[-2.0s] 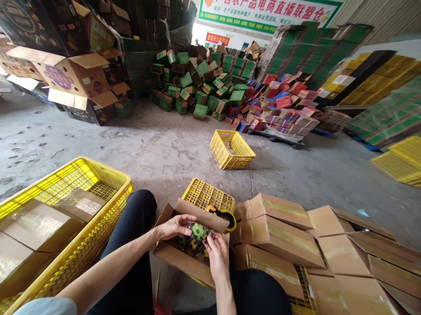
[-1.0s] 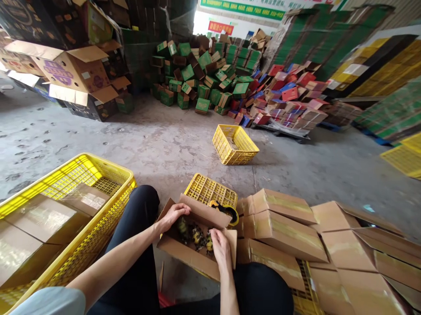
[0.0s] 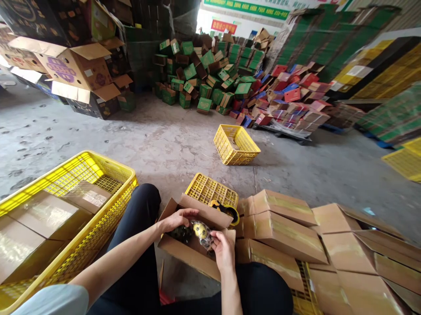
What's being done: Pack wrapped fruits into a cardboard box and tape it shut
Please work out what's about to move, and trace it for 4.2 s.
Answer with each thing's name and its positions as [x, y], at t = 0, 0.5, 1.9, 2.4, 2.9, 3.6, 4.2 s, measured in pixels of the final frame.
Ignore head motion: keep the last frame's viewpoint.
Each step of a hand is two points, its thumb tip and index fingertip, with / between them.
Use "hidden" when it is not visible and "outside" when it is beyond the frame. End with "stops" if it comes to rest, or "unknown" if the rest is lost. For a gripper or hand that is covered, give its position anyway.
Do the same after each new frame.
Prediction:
wrapped yellow spotted fruit: [201, 231] [202, 221] [201, 228] stops
left hand: [190, 226]/[199, 214] [196, 218]/[197, 219] [198, 223]/[198, 221] [197, 219]/[196, 222] [193, 208]/[199, 219] [196, 223]/[198, 218] [196, 226]/[201, 215]
right hand: [217, 230]/[211, 234] [217, 225]/[212, 222] [211, 227]/[206, 226] [205, 230]/[204, 222] [203, 232]/[207, 219] [210, 227]/[207, 221] [209, 229]/[207, 223]

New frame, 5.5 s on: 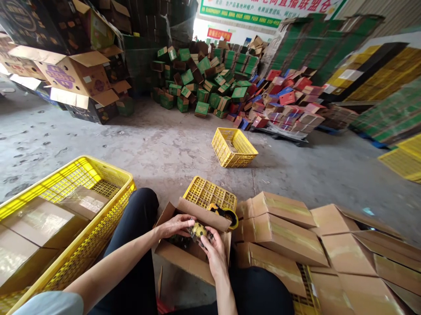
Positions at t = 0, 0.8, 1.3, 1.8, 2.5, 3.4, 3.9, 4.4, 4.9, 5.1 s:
wrapped yellow spotted fruit: [199, 230] [197, 232] [197, 232] [190, 227] [188, 233] hidden hidden hidden hidden hidden
wrapped yellow-green fruit: hidden hidden hidden hidden [205, 244] [197, 234] stops
left hand: [194, 223]/[197, 220] [193, 234]/[198, 222] [193, 231]/[197, 221] [188, 235]/[196, 216] [191, 225]/[193, 217] [196, 231]/[199, 229] [194, 228]/[196, 226] [194, 226]/[197, 220] [193, 224]/[193, 228] [193, 221]/[193, 228]
right hand: [203, 234]/[205, 227] [208, 230]/[201, 226] [200, 236]/[202, 227] [203, 240]/[205, 237] [207, 237]/[202, 241] [206, 230]/[205, 225] [210, 230]/[209, 229] [209, 230]/[210, 231] [205, 231]/[204, 225] [206, 231]/[203, 227]

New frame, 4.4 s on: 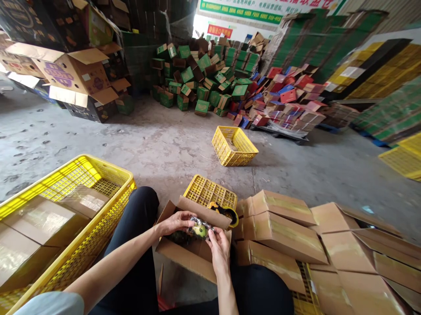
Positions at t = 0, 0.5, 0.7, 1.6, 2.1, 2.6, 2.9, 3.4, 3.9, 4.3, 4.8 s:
left hand: [194, 224]/[197, 218] [194, 222]/[194, 226] [194, 220]/[194, 226] [194, 224]/[196, 225] [193, 224]/[194, 217] [193, 232]/[198, 216] [194, 234]/[200, 218] [195, 227]/[196, 222] [193, 236]/[197, 220] [195, 226]/[195, 221] [194, 221]/[190, 222]
right hand: [210, 229]/[211, 230] [206, 229]/[204, 223] [207, 229]/[204, 226] [202, 235]/[202, 224] [202, 233]/[211, 216] [203, 231]/[205, 221] [204, 231]/[207, 222] [200, 235]/[207, 218] [203, 231]/[209, 220] [201, 233]/[211, 218] [204, 230]/[203, 222]

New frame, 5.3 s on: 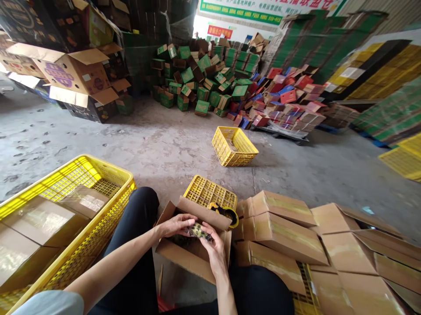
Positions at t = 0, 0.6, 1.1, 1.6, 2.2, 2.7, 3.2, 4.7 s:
left hand: [194, 224]/[198, 220] [193, 229]/[195, 217] [194, 230]/[199, 218] [193, 229]/[196, 222] [195, 233]/[199, 226] [195, 225]/[197, 224] [194, 218]/[197, 223] [195, 228]/[199, 224]
right hand: [202, 235]/[202, 228] [208, 230]/[209, 222] [202, 234]/[205, 226] [202, 233]/[208, 220] [202, 233]/[207, 220] [199, 233]/[203, 221] [203, 232]/[202, 225] [199, 235]/[203, 223]

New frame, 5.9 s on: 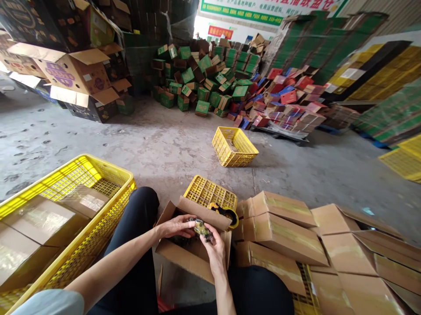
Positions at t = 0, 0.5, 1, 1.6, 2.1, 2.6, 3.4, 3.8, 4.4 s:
wrapped yellow spotted fruit: hidden hidden [190, 229] [190, 229] [194, 232] [199, 229] stops
wrapped yellow-green fruit: [201, 229] [200, 228] [211, 230] [210, 236] hidden hidden hidden hidden hidden
left hand: [195, 224]/[198, 219] [194, 225]/[196, 218] [192, 220]/[194, 210] [182, 231]/[191, 221] [190, 226]/[190, 225] [194, 218]/[197, 218] [189, 231]/[198, 217] [194, 225]/[198, 214] [193, 234]/[199, 214]
right hand: [202, 233]/[204, 224] [200, 235]/[208, 218] [209, 231]/[211, 223] [210, 237]/[208, 231] [204, 233]/[206, 225] [200, 235]/[203, 226] [204, 232]/[204, 225] [203, 233]/[204, 228] [199, 235]/[202, 221]

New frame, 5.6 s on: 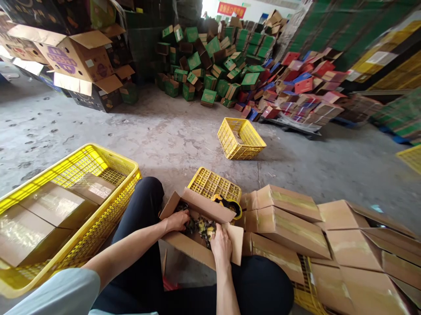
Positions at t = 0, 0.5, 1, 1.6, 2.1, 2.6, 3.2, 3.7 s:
left hand: [183, 230]/[187, 228] [193, 203]/[195, 202] [188, 191]/[193, 194] [187, 191]/[193, 195] [193, 203]/[195, 211] unknown
right hand: [217, 234]/[216, 223] [195, 224]/[188, 222] [202, 230]/[195, 227] [197, 223]/[190, 210] [197, 232]/[191, 220] [215, 231]/[210, 219] [211, 238]/[208, 224] [209, 236]/[207, 223]

